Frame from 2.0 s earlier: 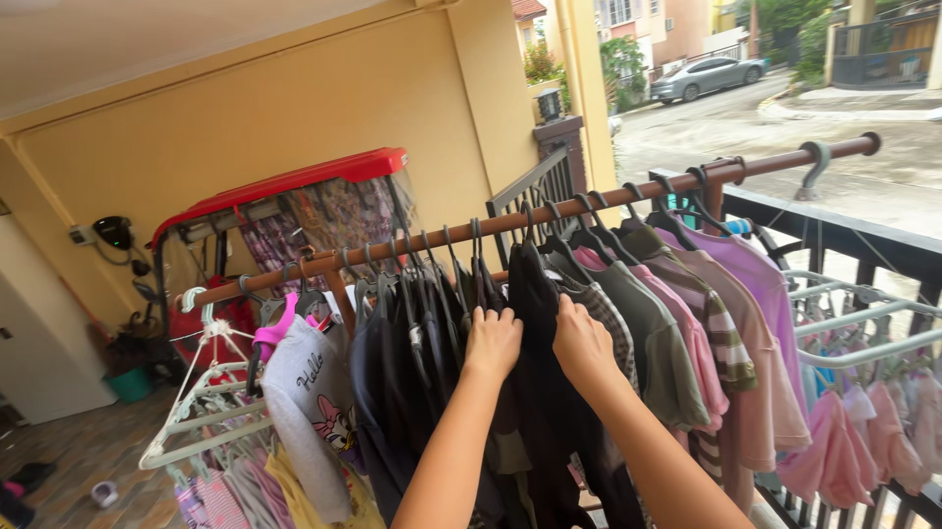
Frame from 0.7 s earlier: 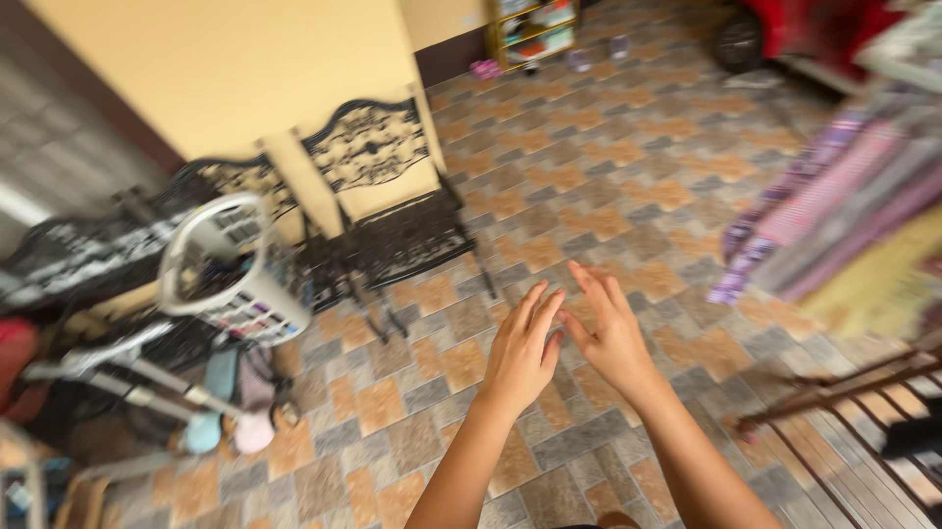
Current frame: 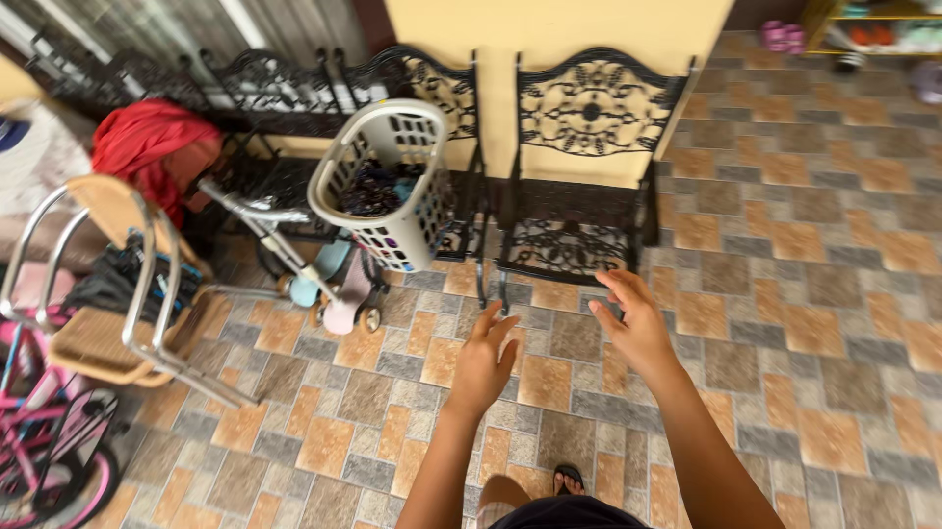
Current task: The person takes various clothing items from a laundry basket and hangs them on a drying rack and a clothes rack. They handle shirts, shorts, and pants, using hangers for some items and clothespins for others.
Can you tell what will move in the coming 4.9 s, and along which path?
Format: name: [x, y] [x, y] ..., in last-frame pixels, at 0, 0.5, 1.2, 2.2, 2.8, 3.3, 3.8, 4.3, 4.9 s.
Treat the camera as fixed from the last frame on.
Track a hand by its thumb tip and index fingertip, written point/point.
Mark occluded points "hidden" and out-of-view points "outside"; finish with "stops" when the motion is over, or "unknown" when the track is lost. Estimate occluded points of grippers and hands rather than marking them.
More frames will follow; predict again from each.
turquoise plaid boxer shorts: hidden [431, 156] [436, 207] [347, 82] [361, 111] [321, 154] [298, 312] [235, 418] [34, 452]
left hand: [514, 341]/[515, 318] [425, 259]/[423, 243] [373, 187]/[370, 177] [351, 87]/[349, 82] [302, 137]/[302, 129] [296, 249]/[295, 250] [202, 364]/[190, 383] outside outside
right hand: [590, 303]/[595, 274] [484, 215]/[483, 202] [418, 190]/[418, 186] [394, 97]/[398, 89] [424, 123]/[432, 122] [346, 112]/[355, 110] [341, 256]/[338, 255] [280, 331]/[270, 336] [75, 377]/[65, 377]

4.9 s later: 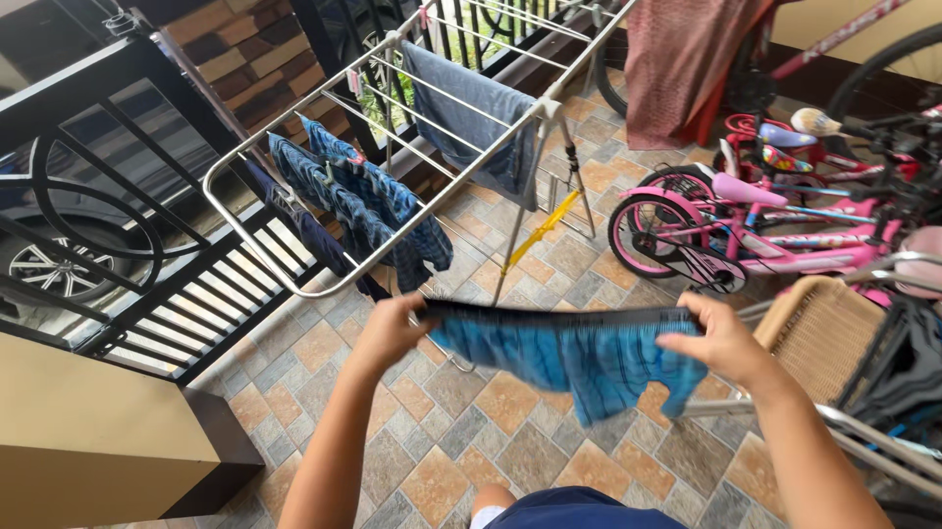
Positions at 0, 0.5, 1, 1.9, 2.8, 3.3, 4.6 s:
turquoise plaid boxer shorts: [567, 354] [412, 80] [422, 60] [427, 147] [421, 145] [405, 146] [386, 152]
left hand: [436, 320]/[431, 314] outside outside [386, 141]/[390, 145] [385, 114]/[388, 108] [362, 113]/[365, 115] [369, 163]/[365, 157]
right hand: [662, 338]/[667, 324] [521, 30]/[507, 21] [509, 16]/[513, 12] [465, 167]/[465, 173] [463, 139]/[459, 133] [448, 148]/[454, 141] [392, 145]/[399, 148]

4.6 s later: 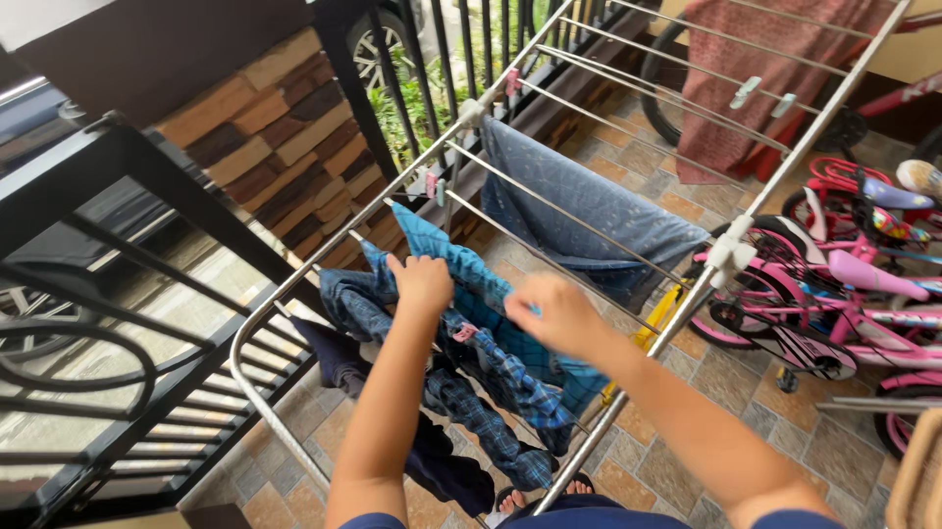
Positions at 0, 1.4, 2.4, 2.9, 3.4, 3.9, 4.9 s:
pale grey clothespin: [418, 184] [527, 228] [503, 252] [510, 274] hidden hidden hidden
left hand: [445, 286]/[438, 274] [553, 322]/[561, 301] [543, 342]/[551, 297] [570, 356]/[558, 319] outside outside outside
right hand: [512, 311]/[518, 311] [527, 212]/[528, 216] [504, 243]/[506, 231] [525, 289]/[548, 240] outside outside outside

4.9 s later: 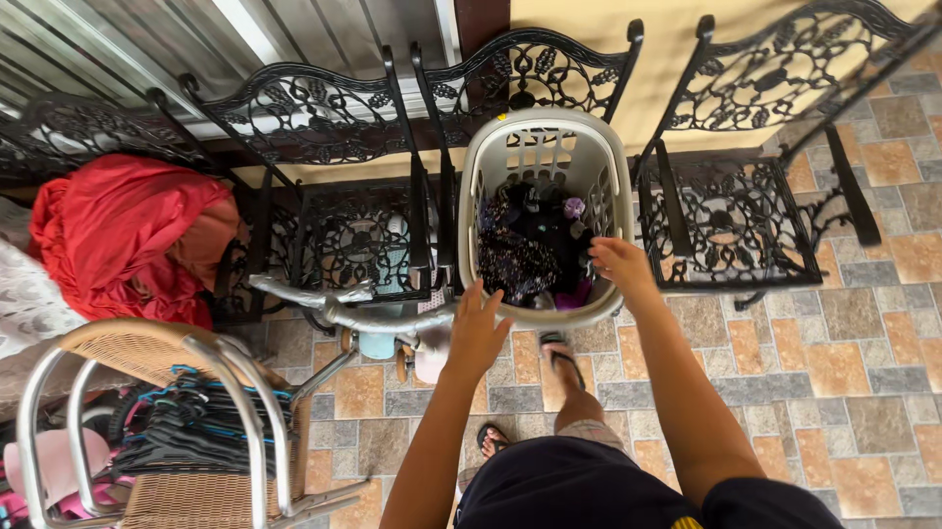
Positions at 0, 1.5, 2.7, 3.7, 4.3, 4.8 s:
dark navy shirt: [571, 267] [587, 154] [433, 393] outside outside outside
left hand: [509, 321]/[498, 290] [482, 128]/[488, 133] [329, 442]/[337, 417] outside outside outside
right hand: [600, 250]/[596, 243] [645, 144]/[645, 125] [432, 318]/[422, 325] [423, 481]/[407, 480] [254, 494]/[242, 509] [362, 489]/[360, 494]

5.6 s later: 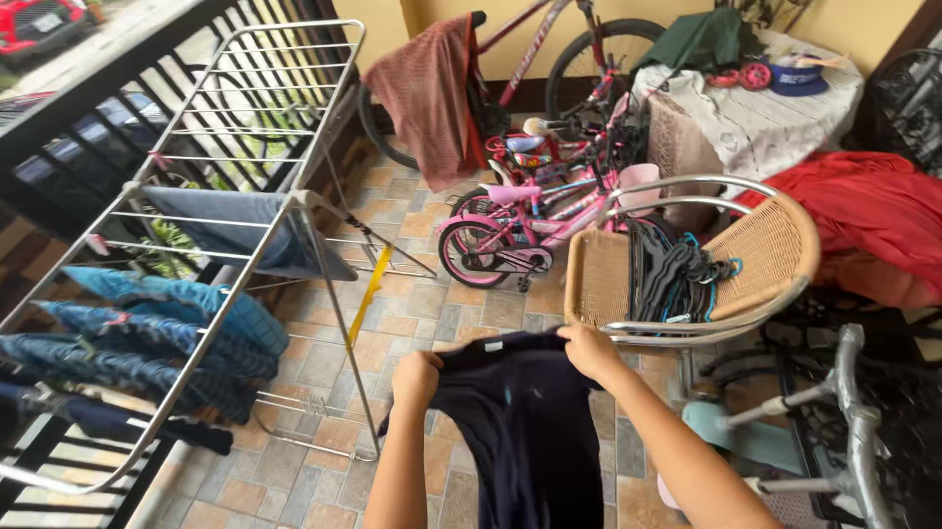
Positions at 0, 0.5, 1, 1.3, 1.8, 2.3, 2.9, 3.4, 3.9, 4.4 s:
dark navy shirt: [523, 426] [497, 324] [506, 255] [502, 266] [496, 309] [460, 358] outside outside outside outside
black plastic hanger: hidden hidden hidden [658, 275] [654, 267] [538, 346] outside outside outside outside
left hand: [428, 364]/[436, 364] [444, 289]/[440, 258] [469, 279]/[465, 251] [468, 295]/[464, 268] [458, 325]/[452, 298] [429, 379]/[421, 352] outside outside outside outside
right hand: [573, 341]/[562, 332] [567, 320]/[558, 321] [642, 291]/[639, 292] [649, 295]/[638, 289] [668, 291]/[662, 288] [526, 348]/[528, 352] outside outside outside outside

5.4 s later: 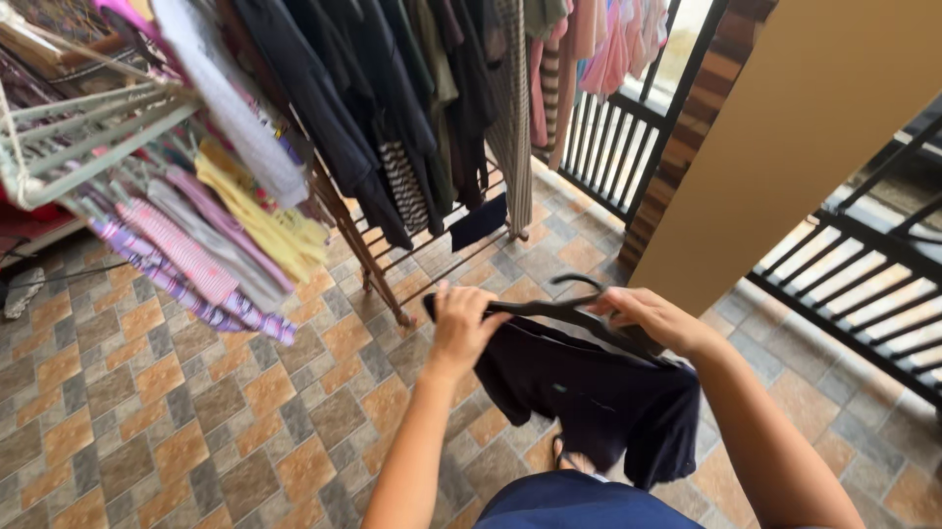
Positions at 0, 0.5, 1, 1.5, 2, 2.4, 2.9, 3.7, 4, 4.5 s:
dark navy shirt: [589, 389] [575, 306] [592, 202] [573, 145] [555, 85] [517, 41] [500, 18] [555, 7] hidden hidden
black plastic hanger: [567, 312] [593, 220] [578, 115] [564, 18] outside outside outside outside hidden hidden
left hand: [509, 315]/[493, 301] [521, 227]/[514, 207] [513, 123]/[511, 109] outside outside outside [497, 30]/[494, 15] [501, 70]/[485, 48] [468, 231]/[445, 215] [492, 518]/outside
right hand: [609, 310]/[585, 313] [644, 284]/[643, 279] [623, 190]/[630, 190] [602, 100]/[608, 96] [565, 2]/outside outside outside [491, 49]/[478, 23] [476, 220]/[457, 211] [464, 495]/[446, 513]

